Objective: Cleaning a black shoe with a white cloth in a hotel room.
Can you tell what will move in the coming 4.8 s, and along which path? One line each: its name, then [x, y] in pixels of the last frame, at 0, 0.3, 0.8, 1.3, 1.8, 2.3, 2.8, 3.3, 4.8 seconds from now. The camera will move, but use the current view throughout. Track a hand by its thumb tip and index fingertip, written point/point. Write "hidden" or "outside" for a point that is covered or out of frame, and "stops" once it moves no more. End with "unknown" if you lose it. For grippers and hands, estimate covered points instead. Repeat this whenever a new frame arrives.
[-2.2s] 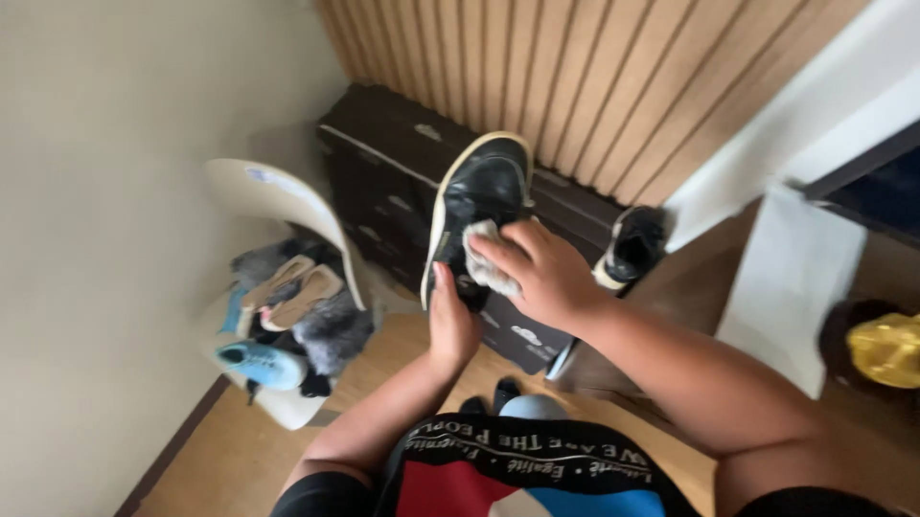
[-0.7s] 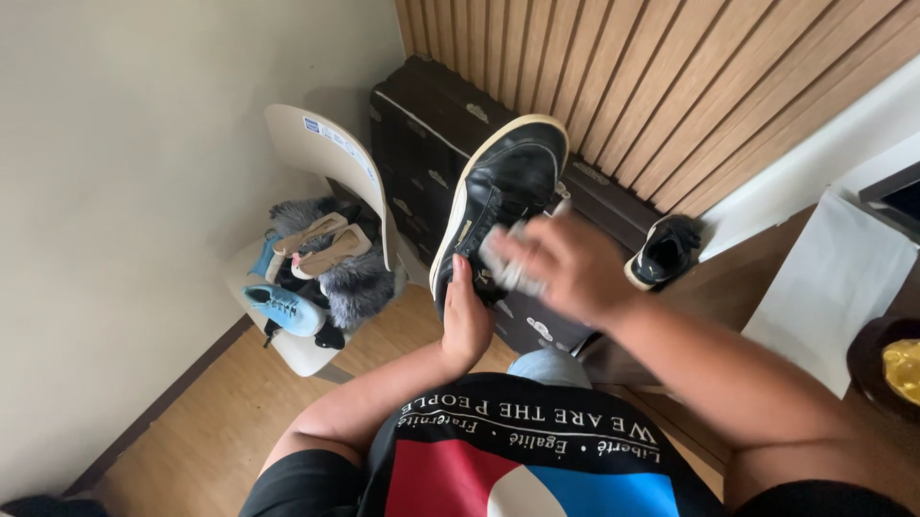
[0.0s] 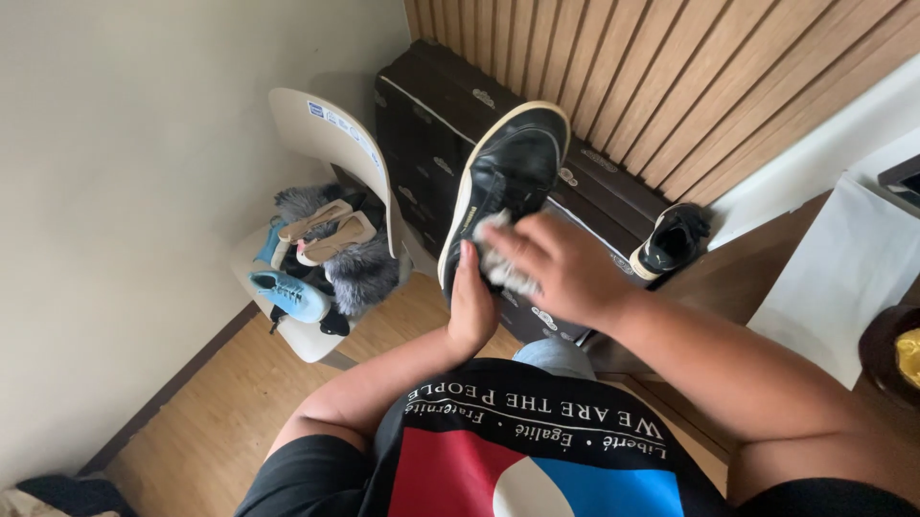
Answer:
black sneaker with cream sole: [502, 194] [502, 200] [501, 224] [500, 236] [498, 234] [497, 245] [496, 236] [493, 231] [464, 198]
white cloth: [502, 254] [523, 232] [511, 278] [539, 230] [515, 275] [533, 228] [512, 269] [521, 249] [550, 196]
left hand: [462, 237]/[496, 235] [483, 253]/[503, 257] [519, 291]/[521, 295] [525, 289]/[528, 287] [523, 304]/[526, 295] [517, 298]/[524, 287] [522, 296]/[526, 292] [518, 295]/[520, 289] [468, 225]/[479, 242]
right hand: [509, 262]/[478, 231] [534, 231]/[511, 198] [506, 279]/[491, 263] [537, 234]/[519, 215] [517, 271]/[484, 264] [541, 225]/[515, 207] [515, 264]/[487, 257] [526, 242]/[492, 230] [553, 195]/[533, 169]

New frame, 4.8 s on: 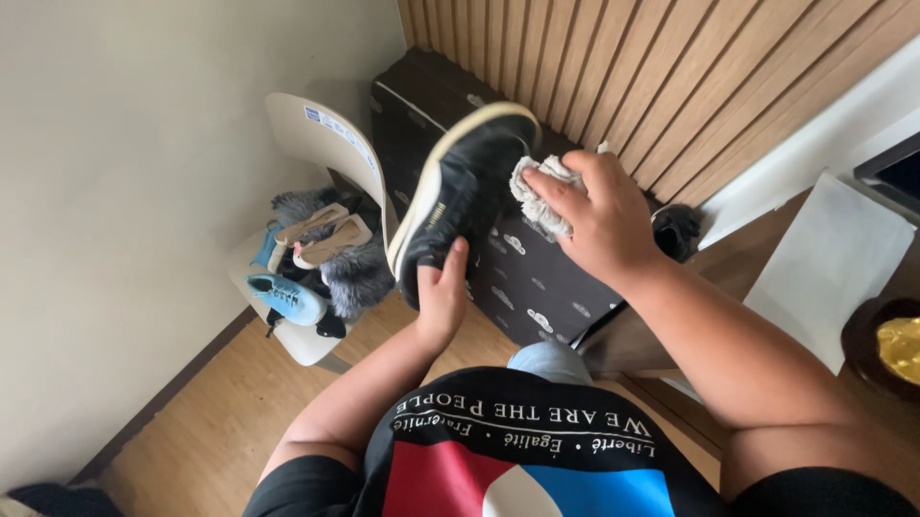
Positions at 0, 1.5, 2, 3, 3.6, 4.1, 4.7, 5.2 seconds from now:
black sneaker with cream sole: [459, 197] [457, 214] [455, 210] [491, 191] [489, 193] [492, 211] [483, 219] [467, 213]
white cloth: [543, 195] [535, 187] [538, 214] [525, 205] [497, 280] [517, 253] [564, 216] [555, 215]
left hand: [462, 224]/[473, 241] [468, 232]/[468, 270] [461, 219]/[458, 260] [431, 231]/[472, 215] [415, 232]/[468, 214] [480, 249]/[490, 260] [495, 262]/[503, 263] [481, 247]/[485, 246]
right hand: [546, 195]/[526, 169] [548, 201]/[522, 168] [557, 222]/[537, 207] [531, 206]/[526, 177] [501, 286]/[472, 280] [502, 259]/[514, 240] [575, 213]/[563, 211] [567, 221]/[542, 188]

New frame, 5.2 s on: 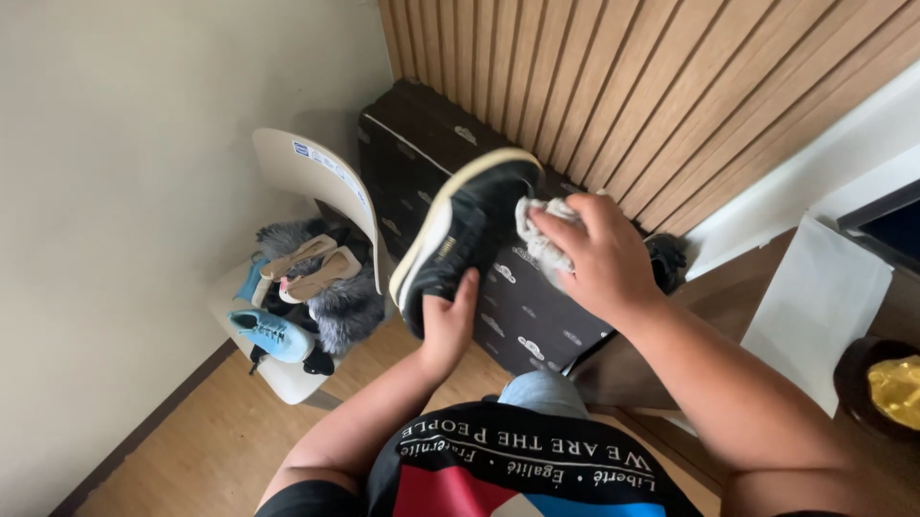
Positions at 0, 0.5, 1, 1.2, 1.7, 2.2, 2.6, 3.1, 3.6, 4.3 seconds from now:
black sneaker with cream sole: [460, 234] [481, 201] [477, 215] [444, 206] [464, 227] [475, 235] [479, 241] [479, 239] [479, 243] [487, 235]
white cloth: [545, 236] [515, 271] [511, 231] [485, 263] [515, 245] [533, 225] [510, 268] [540, 223] [524, 240] [576, 235]
left hand: [474, 267]/[477, 266] [444, 237]/[461, 238] [444, 235]/[466, 236] [443, 232]/[453, 232] [518, 269]/[493, 281] [522, 271]/[500, 290] [520, 268]/[495, 292] [521, 272]/[503, 289] [511, 280]/[507, 277] [485, 269]/[484, 305]
right hand: [557, 241]/[532, 210] [534, 287]/[509, 256] [525, 242]/[498, 206] [498, 276]/[464, 245] [516, 246]/[509, 216] [510, 216]/[541, 218] [515, 279]/[484, 247] [550, 238]/[531, 207] [506, 237]/[527, 227] [573, 215]/[571, 188]

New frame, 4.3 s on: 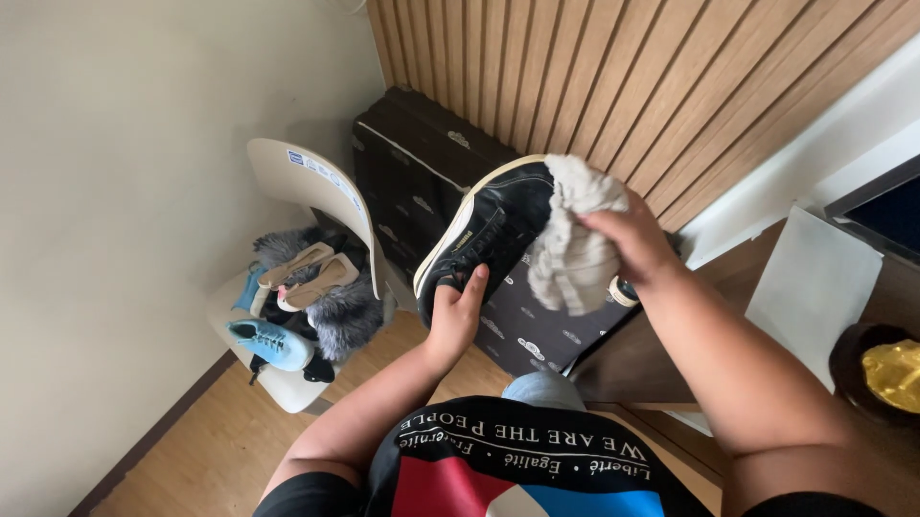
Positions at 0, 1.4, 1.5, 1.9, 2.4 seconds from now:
black sneaker with cream sole: [484, 237] [498, 238] [502, 235] [521, 239] [529, 254]
white cloth: [574, 234] [529, 244] [515, 266] [552, 259] [538, 355]
left hand: [483, 271]/[484, 307] [441, 241]/[480, 242] [446, 241]/[480, 244] [476, 232]/[512, 239] [520, 242]/[529, 263]
right hand: [569, 214]/[567, 186] [532, 260]/[516, 219] [501, 259]/[529, 275] [553, 273]/[539, 206] [542, 364]/[535, 320]

